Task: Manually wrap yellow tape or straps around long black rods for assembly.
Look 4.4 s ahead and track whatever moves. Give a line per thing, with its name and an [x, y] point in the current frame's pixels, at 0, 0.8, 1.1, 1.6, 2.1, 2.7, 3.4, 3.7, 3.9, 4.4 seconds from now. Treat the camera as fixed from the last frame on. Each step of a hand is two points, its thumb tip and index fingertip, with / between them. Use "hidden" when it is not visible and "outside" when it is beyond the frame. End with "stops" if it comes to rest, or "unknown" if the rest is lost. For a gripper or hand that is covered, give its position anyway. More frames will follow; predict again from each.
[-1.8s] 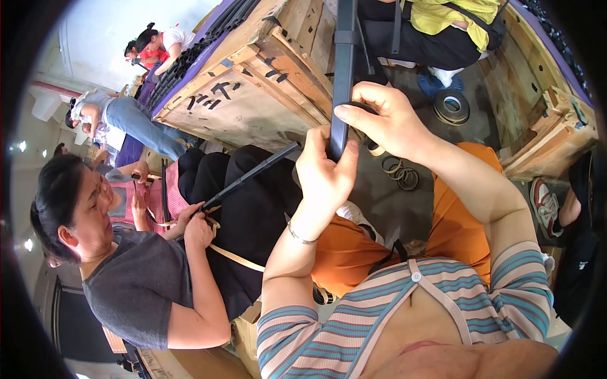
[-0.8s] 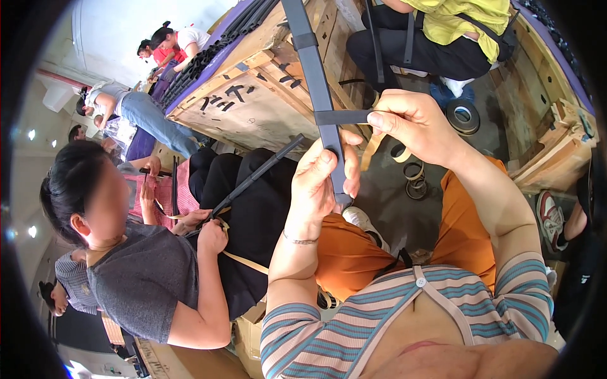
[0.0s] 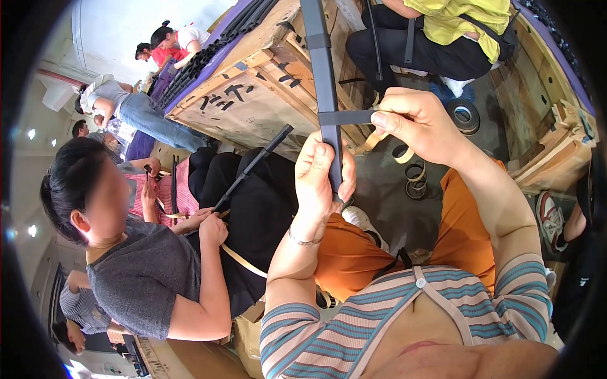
long black rod: [323, 81] [296, 89] [306, 91] [315, 96] [313, 93] [339, 94] [350, 84] [353, 88] [362, 85] [266, 53]
black tape strip with yellow backing: [378, 135] [374, 147] [372, 148] [361, 139] [346, 140] [320, 107] [330, 110] [333, 113] [340, 123] [371, 108]
left hand: [318, 142]/[342, 141] [298, 161]/[324, 169] [309, 156]/[342, 165] [304, 139]/[345, 173] [320, 146]/[347, 165] [327, 144]/[362, 181] [371, 155]/[360, 144] [353, 135]/[362, 148] [369, 149]/[368, 156] [307, 109]/[307, 119]
right hand: [376, 119]/[384, 131] [370, 130]/[379, 138] [369, 131]/[377, 135] [358, 141]/[352, 133] [341, 143]/[337, 148] [333, 107]/[322, 94] [341, 107]/[343, 104] [344, 112]/[346, 109] [353, 121]/[351, 117] [388, 121]/[377, 103]

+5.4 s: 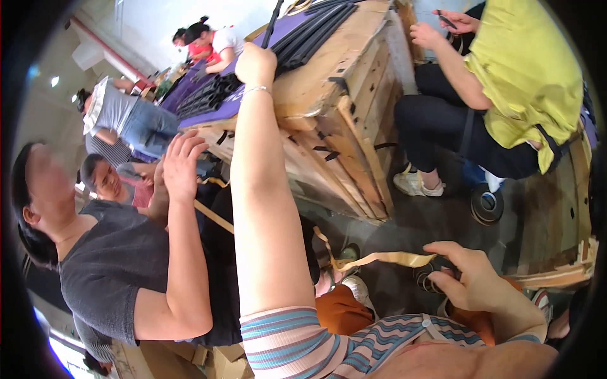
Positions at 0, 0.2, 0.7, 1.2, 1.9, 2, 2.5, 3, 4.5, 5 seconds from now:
long black rod: [272, 21] [236, 32] [216, 65] hidden hidden hidden hidden hidden hidden hidden
black tape strip with yellow backing: [410, 259] [407, 258] [390, 273] [399, 273] [400, 264] [399, 265] [409, 272] [405, 269] [431, 305] [441, 302]
long black rod: hidden hidden hidden hidden hidden hidden hidden [294, 49] [407, 219] [400, 207]
left hand: [265, 50]/[253, 53] [247, 56]/[244, 64] [226, 71]/[223, 72] [251, 54]/[256, 58] [244, 47]/[229, 53] [260, 56]/[253, 59] [239, 56]/[240, 62] [297, 77]/[294, 88] [417, 275]/[406, 266] [415, 269]/[405, 260]
right hand: [434, 279]/[430, 250] [432, 276]/[429, 249] [418, 285]/[415, 264] [427, 282]/[421, 262] [426, 277]/[421, 259] [425, 279]/[420, 260] [431, 283]/[427, 266] [429, 274]/[424, 264] [434, 291]/[416, 289] [435, 282]/[432, 286]

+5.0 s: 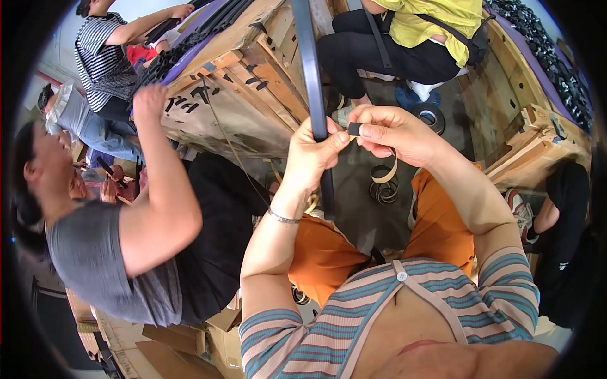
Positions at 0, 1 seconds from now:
black tape strip with yellow backing: [381, 156] [374, 94]
long black rod: [313, 83] [338, 94]
left hand: [345, 133]/[335, 130] [331, 122]/[348, 136]
right hand: [360, 126]/[363, 137] [363, 61]/[365, 73]

